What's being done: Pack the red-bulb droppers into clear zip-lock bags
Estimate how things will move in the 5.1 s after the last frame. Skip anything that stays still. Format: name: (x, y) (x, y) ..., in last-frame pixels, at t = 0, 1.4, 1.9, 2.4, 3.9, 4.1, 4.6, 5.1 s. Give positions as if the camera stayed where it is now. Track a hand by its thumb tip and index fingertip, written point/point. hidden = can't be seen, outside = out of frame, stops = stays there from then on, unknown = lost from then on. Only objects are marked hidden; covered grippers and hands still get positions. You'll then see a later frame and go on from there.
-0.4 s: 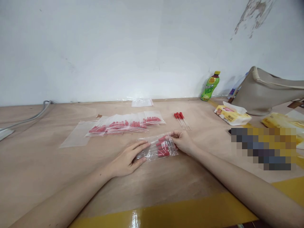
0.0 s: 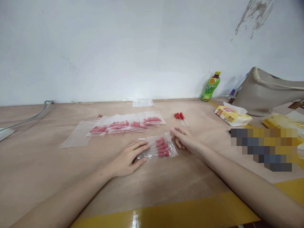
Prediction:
clear zip-lock bag of droppers: (157, 147) (158, 116) stops
clear zip-lock bag: (79, 134) hidden (97, 112) hidden (154, 149) (154, 149) (154, 148) (151, 147)
red-bulb dropper: hidden hidden hidden (177, 124) (178, 130) (177, 130) (167, 135) (162, 144)
right hand: (170, 129)/(169, 133) (180, 114)/(182, 115) (178, 118)/(182, 117) (175, 120)/(183, 112) (177, 127)/(183, 122) (175, 128)/(182, 123) (172, 131)/(173, 129) (168, 145)/(166, 142)

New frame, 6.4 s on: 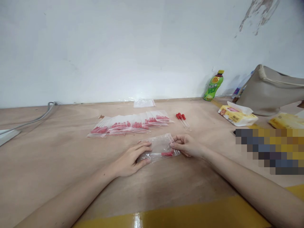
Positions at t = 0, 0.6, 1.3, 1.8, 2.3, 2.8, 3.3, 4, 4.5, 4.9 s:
red-bulb dropper: hidden (186, 121) (181, 125) (175, 135) (162, 148) (159, 148) stops
red-bulb dropper: hidden hidden hidden (186, 121) (186, 121) (186, 121) (185, 119) (182, 127) (167, 140) (163, 144)
left hand: (149, 161)/(154, 151) (145, 154)/(148, 157) (145, 157)/(145, 158) (146, 155)/(149, 144) (146, 154)/(150, 142) (147, 155)/(151, 145) (146, 154)/(151, 148) (147, 156)/(151, 148) (146, 156)/(151, 141) (146, 155)/(151, 142)
right hand: (169, 146)/(170, 146) (181, 120)/(185, 122) (178, 124)/(185, 114) (178, 130)/(181, 129) (172, 144)/(168, 144) (169, 143)/(166, 145) (179, 119)/(181, 121) (178, 125)/(186, 116) (173, 137)/(172, 136) (171, 144)/(169, 142)

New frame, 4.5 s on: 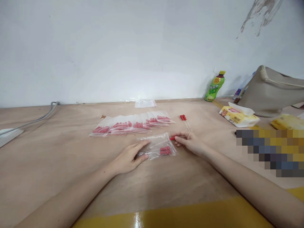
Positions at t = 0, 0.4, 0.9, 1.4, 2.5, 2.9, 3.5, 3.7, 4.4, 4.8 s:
red-bulb dropper: (168, 140) (164, 144) (157, 147) stops
red-bulb dropper: (187, 122) (187, 122) (187, 122) (186, 119) (173, 136) (165, 144) (160, 145) (159, 146) stops
red-bulb dropper: (184, 122) (184, 122) (184, 122) (184, 122) (184, 122) (184, 122) (184, 122) (184, 122) (184, 124) (182, 129)
right hand: (174, 137)/(172, 137) (172, 144)/(170, 142) (174, 135)/(172, 135) (180, 120)/(183, 123) (179, 130)/(180, 130) (172, 143)/(173, 138) (167, 141)/(168, 138) (171, 136)/(171, 131) (182, 120)/(185, 113) (182, 126)/(187, 122)

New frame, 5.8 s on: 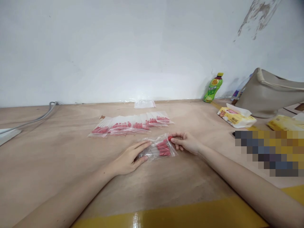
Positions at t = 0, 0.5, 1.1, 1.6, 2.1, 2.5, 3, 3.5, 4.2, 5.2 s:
clear zip-lock bag of droppers: (160, 118) (160, 118) (160, 118) (152, 119) (140, 120) (130, 121) stops
clear zip-lock bag: (157, 148) (157, 148) (157, 150) (153, 152) (153, 152) (158, 152) (153, 136) (151, 132) stops
red-bulb dropper: (165, 141) (157, 142) hidden hidden hidden hidden hidden hidden hidden hidden
pile of filled zip-lock bags: (128, 125) (128, 125) (128, 125) (125, 125) (92, 130) stops
left hand: (147, 157)/(153, 143) (147, 157)/(153, 143) (146, 155)/(154, 145) (137, 131)/(137, 124) (108, 135)/(110, 125) (142, 155)/(148, 146) (150, 140)/(152, 133) (146, 142)/(151, 138) (145, 140)/(147, 136) (152, 140)/(152, 141)
right hand: (170, 140)/(168, 139) (165, 139)/(167, 139) (163, 124)/(165, 118) (151, 126)/(151, 118) unknown

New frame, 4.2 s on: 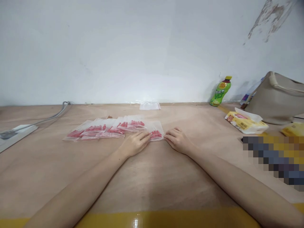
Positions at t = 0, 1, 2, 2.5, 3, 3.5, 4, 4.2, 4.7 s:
clear zip-lock bag of droppers: (136, 122) (136, 122) (136, 122) (136, 122) (137, 122) (147, 125) (155, 128) stops
clear zip-lock bag: (154, 131) (155, 132) (157, 130) (158, 132) (186, 126) (191, 126) stops
left hand: (149, 141)/(151, 137) (157, 142)/(157, 142) (146, 136)/(146, 137) (148, 137)/(149, 130) (137, 130)/(138, 124) (149, 133)/(151, 132) (152, 137)/(154, 134) (152, 136)/(154, 135) (160, 137)/(162, 136)
right hand: (166, 137)/(164, 138) (159, 141)/(159, 143) (168, 136)/(167, 138) (157, 152)/(152, 135) (181, 129)/(184, 130) (169, 137)/(168, 132) (167, 142)/(162, 134) (166, 138)/(162, 136) (164, 134)/(164, 136)

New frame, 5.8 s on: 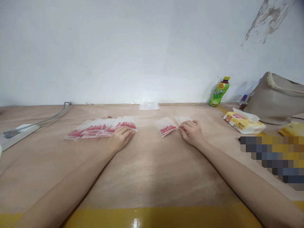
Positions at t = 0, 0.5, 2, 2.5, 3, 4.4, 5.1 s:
clear zip-lock bag of droppers: (166, 126) (177, 120) (191, 123) (191, 123) (191, 123) hidden hidden
clear zip-lock bag of droppers: (129, 124) (129, 124) (153, 127) (154, 127) (155, 127) (190, 123) (190, 123)
clear zip-lock bag of droppers: hidden hidden (124, 123) (124, 123) (124, 123) (152, 127) (152, 127)
left hand: (135, 132)/(136, 132) (133, 130)/(137, 128) (159, 134)/(160, 135) (152, 134)/(151, 135) (148, 133)/(146, 135) (149, 135)/(151, 130) (153, 136)/(155, 134)
right hand: (178, 128)/(178, 129) (188, 121)/(191, 122) (162, 133)/(163, 135) (166, 132)/(167, 135) (165, 133)/(164, 133) (160, 140)/(159, 133) (162, 133)/(163, 135)

